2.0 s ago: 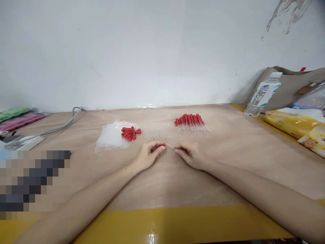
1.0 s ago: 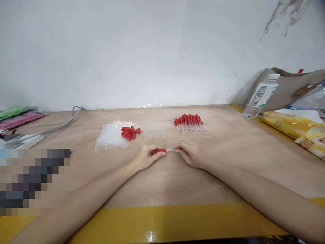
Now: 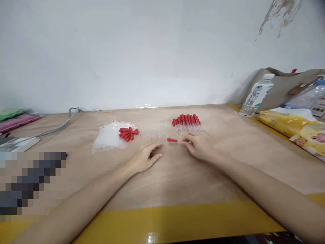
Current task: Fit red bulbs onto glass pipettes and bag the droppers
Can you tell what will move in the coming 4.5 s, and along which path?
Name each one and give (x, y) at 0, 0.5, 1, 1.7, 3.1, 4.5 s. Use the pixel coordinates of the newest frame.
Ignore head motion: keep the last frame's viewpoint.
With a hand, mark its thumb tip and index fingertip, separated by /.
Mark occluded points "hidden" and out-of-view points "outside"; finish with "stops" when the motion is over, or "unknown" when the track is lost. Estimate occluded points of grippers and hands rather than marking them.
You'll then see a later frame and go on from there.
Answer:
red rubber bulb: (172, 140) (179, 118) hidden hidden hidden hidden
glass pipette: hidden hidden hidden (180, 143) (179, 144) (173, 144)
pile of red rubber bulbs: (128, 134) (128, 134) (128, 134) (129, 131) (146, 131) (141, 132)
stack of clear plastic bags: (110, 138) (110, 138) (110, 138) (110, 138) (116, 134) (118, 134)
left hand: (162, 155)/(165, 145) (162, 156)/(168, 149) (163, 156)/(168, 149) (138, 129)/(133, 123) (149, 131)/(149, 132) (162, 149)/(161, 144)
right hand: (183, 142)/(183, 145) (177, 122)/(179, 125) (169, 128)/(171, 130) (182, 147)/(187, 148) (180, 145)/(183, 147) (176, 147)/(173, 146)

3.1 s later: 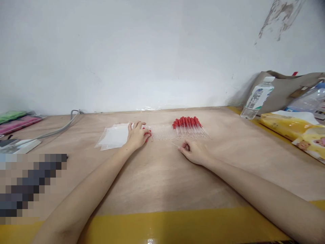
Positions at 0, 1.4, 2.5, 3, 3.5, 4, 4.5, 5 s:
red rubber bulb: hidden (158, 149) (162, 157) (161, 157) (160, 158) (161, 150) (183, 119) hidden
glass pipette: (179, 147) (173, 147) (173, 155) (172, 156) (171, 157) (173, 152) hidden hidden
left hand: (149, 133)/(150, 134) (162, 152)/(161, 147) (165, 159)/(169, 159) (165, 159)/(166, 158) (165, 159)/(167, 159) (162, 155)/(163, 144) (160, 154)/(162, 152) (161, 154)/(163, 152)
right hand: (180, 148)/(184, 150) (177, 150)/(174, 148) (173, 156)/(172, 157) (173, 154)/(172, 158) (170, 155)/(174, 163) (173, 152)/(177, 158) (182, 123)/(185, 127) (171, 131)/(173, 132)

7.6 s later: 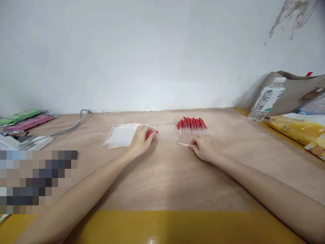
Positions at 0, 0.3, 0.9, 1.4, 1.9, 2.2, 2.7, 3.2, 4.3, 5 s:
red rubber bulb: (149, 134) (161, 147) (162, 149) (164, 154) (164, 151) (164, 153) (163, 151) (163, 154) (177, 126) (181, 124)
glass pipette: (186, 145) (181, 146) (175, 151) (175, 154) (177, 150) (177, 152) (176, 151) (176, 153) (188, 131) hidden
left hand: (155, 133)/(154, 134) (163, 150)/(164, 147) (165, 151)/(166, 152) (166, 155)/(169, 156) (168, 155)/(169, 151) (167, 156)/(169, 154) (167, 153)/(169, 152) (167, 157)/(168, 155) (166, 155)/(167, 145) (166, 156)/(168, 155)
right hand: (190, 145)/(193, 147) (186, 146)/(182, 144) (178, 154)/(173, 152) (178, 155)/(172, 155) (180, 152)/(177, 152) (181, 152)/(179, 155) (179, 151)/(178, 154) (178, 153)/(178, 156) (188, 131)/(187, 135) (184, 126)/(183, 128)

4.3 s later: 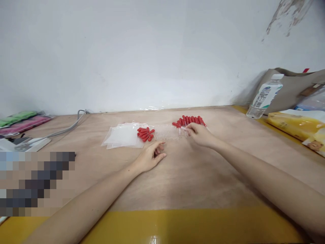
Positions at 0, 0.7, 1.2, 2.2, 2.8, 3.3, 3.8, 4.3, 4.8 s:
red rubber bulb: hidden hidden hidden (148, 136) (150, 136) (163, 151) (164, 149) (165, 151) (166, 156)
glass pipette: hidden hidden hidden (182, 146) (182, 150) (181, 147) (177, 149) (178, 153) (178, 155)
left hand: (165, 154)/(167, 143) (166, 155)/(168, 153) (166, 155)/(168, 154) (150, 136)/(151, 133) (152, 138)/(151, 136) (160, 155)/(165, 149) (166, 151)/(166, 150) (169, 153)/(168, 152) (169, 158)/(171, 159)
right hand: (187, 130)/(186, 133) (183, 125)/(182, 126) (178, 128)/(178, 130) (181, 148)/(187, 150) (182, 150)/(185, 152) (184, 147)/(182, 147) (182, 152)/(178, 151) (180, 155)/(178, 157) (181, 155)/(176, 158)

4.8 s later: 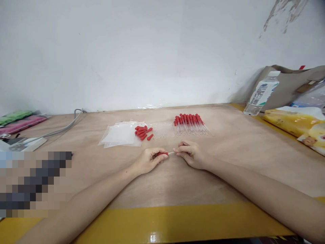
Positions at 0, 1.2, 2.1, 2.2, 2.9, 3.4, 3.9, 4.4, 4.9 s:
red rubber bulb: (164, 154) (163, 150) (180, 119) hidden hidden hidden hidden hidden hidden
red rubber bulb: (150, 137) (150, 137) (150, 137) (150, 137) (149, 137) (151, 139) (160, 144) (160, 148) (162, 153)
glass pipette: hidden hidden hidden (176, 131) (175, 149) (180, 148) (173, 145) (173, 148) (174, 152)
left hand: (167, 156)/(168, 157) (165, 154)/(166, 146) (162, 151)/(166, 149) (161, 151)/(164, 149) (151, 139)/(149, 136) (151, 141)/(152, 140) (161, 147)/(163, 144) (164, 149)/(165, 151) (167, 154)/(168, 155)
right hand: (179, 153)/(174, 155) (175, 150)/(175, 154) (180, 122)/(182, 126) (177, 123)/(178, 125) (177, 143)/(182, 145) (181, 147)/(184, 150) (177, 147)/(174, 147) (175, 149)/(171, 151) (176, 151)/(172, 152)

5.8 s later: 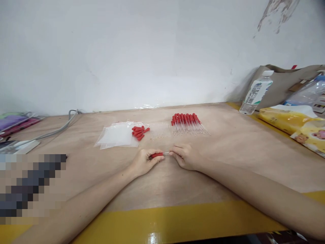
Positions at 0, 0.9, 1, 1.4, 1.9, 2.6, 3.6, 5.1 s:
red rubber bulb: (157, 155) (173, 125) (182, 120) (195, 118) hidden hidden hidden hidden
glass pipette: (171, 153) (183, 133) (190, 127) hidden hidden hidden hidden hidden
red rubber bulb: hidden hidden hidden hidden hidden (140, 138) (150, 146) (159, 152)
glass pipette: hidden hidden hidden hidden hidden (175, 143) (176, 145) (171, 150)
left hand: (164, 157)/(165, 156) (160, 155)/(163, 148) (161, 156)/(164, 150) (161, 155)/(165, 151) (161, 156)/(165, 151) (143, 138)/(140, 137) (153, 147)/(153, 147) (162, 154)/(164, 154)
right hand: (171, 153)/(170, 155) (183, 133)/(181, 136) (190, 126)/(188, 128) (195, 122)/(196, 124) (187, 124)/(188, 125) (174, 146)/(176, 143) (177, 146)/(181, 148) (173, 150)/(170, 152)

